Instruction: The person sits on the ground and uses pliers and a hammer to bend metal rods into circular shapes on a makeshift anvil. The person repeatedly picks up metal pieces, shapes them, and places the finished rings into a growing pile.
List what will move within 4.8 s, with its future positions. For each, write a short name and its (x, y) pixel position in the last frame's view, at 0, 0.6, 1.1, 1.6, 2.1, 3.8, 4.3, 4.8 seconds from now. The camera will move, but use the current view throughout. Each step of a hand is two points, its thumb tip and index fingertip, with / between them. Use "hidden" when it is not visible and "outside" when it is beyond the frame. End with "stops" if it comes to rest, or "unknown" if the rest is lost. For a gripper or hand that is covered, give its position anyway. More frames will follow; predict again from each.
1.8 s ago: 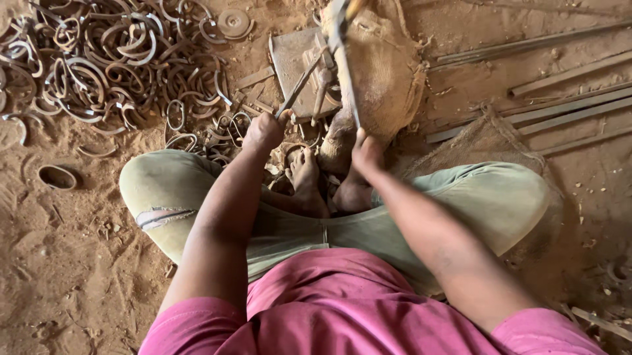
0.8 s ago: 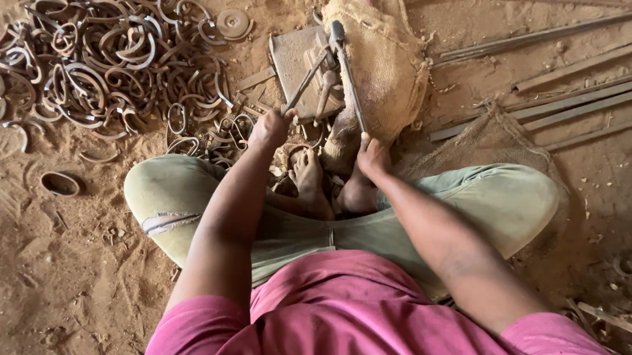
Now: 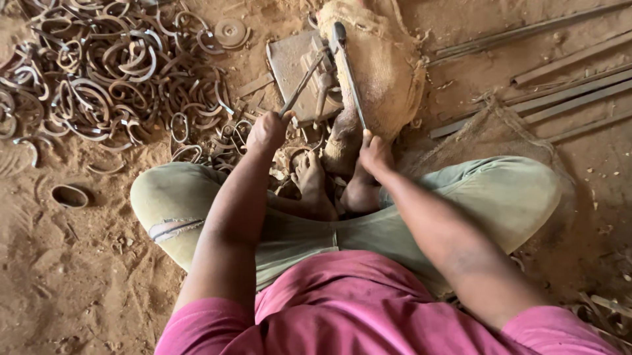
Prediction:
long-handled metal hammer: (350, 77) (347, 80) (346, 78) (351, 81) (361, 79) (387, 100) (385, 98) (385, 95)
long metal pliers: (300, 87) (299, 88) (297, 90) (254, 73) (280, 98) (311, 129) stops
left hand: (293, 112)/(281, 124) (289, 116)/(280, 127) (291, 115)/(280, 127) (272, 95)/(262, 100) (298, 118)/(291, 112) (228, 130)/(225, 125) (245, 124)/(243, 101) (242, 116)/(244, 109)
right hand: (364, 127)/(368, 143) (361, 130)/(367, 144) (361, 129)/(368, 142) (360, 121)/(367, 134) (372, 116)/(372, 131) (388, 148)/(411, 143) stops

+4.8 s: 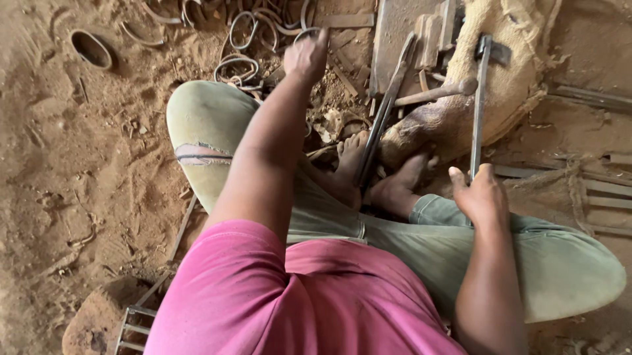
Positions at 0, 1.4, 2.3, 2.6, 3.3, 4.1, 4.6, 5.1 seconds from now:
long-handled metal hammer: (480, 113) (486, 140) stops
long metal pliers: (386, 106) (386, 106) (386, 106) (386, 106) (386, 106) (386, 106) (386, 106) (379, 118)
bent metal ring: (307, 37) (409, 172) (405, 178) (403, 177) (422, 123) (387, 154) (423, 127) (472, 130)
curved metal piece: hidden hidden outside outside (447, 91) (420, 101) (320, 37) hidden
left hand: (313, 52)/(319, 43) (394, 104)/(392, 101) (295, 15)/(293, 2) outside (439, 81)/(449, 76) (410, 92)/(412, 94) (327, 31)/(322, 51) (384, 132)/(362, 129)
right hand: (452, 170)/(478, 177) (415, 169)/(415, 171) (408, 184)/(414, 185) (406, 182)/(413, 181) (411, 148)/(406, 129) (389, 172)/(416, 153) (424, 134)/(419, 126) (492, 134)/(492, 121)

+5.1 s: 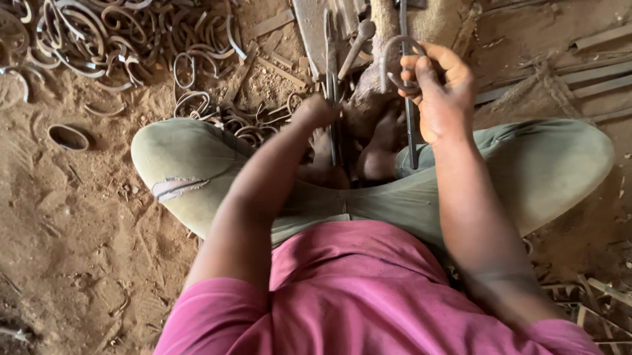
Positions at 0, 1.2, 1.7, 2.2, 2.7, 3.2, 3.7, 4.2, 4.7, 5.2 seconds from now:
long-handled metal hammer: (407, 79) (407, 79) (407, 79) (407, 49) (377, 23) (411, 33) (377, 31) (374, 36) (397, 51) (377, 28)
long metal pliers: (333, 94) (317, 96) (337, 86) (297, 18) (301, 20) (320, 28) (324, 23) (324, 26) (327, 31) (327, 33)
bent metal ring: (403, 64) (422, 75) (427, 49) outside outside outside stops
left hand: (345, 106)/(326, 111) (271, 129)/(287, 90) (292, 111)/(284, 109) (279, 26)/(263, 40) (289, 43)/(275, 47) (301, 46)/(294, 51) (295, 51)/(297, 49) (305, 55)/(303, 44) (315, 52)/(301, 65) (316, 58)/(300, 70)
right hand: (421, 59)/(417, 48) (443, 54)/(436, 42) (490, 39)/(458, 30) (404, 82)/(415, 84) (397, 90)/(391, 109) (415, 92)/(410, 104) (393, 88)/(390, 104) (389, 93)/(387, 109) (399, 89)/(384, 112) (389, 86)/(387, 103)

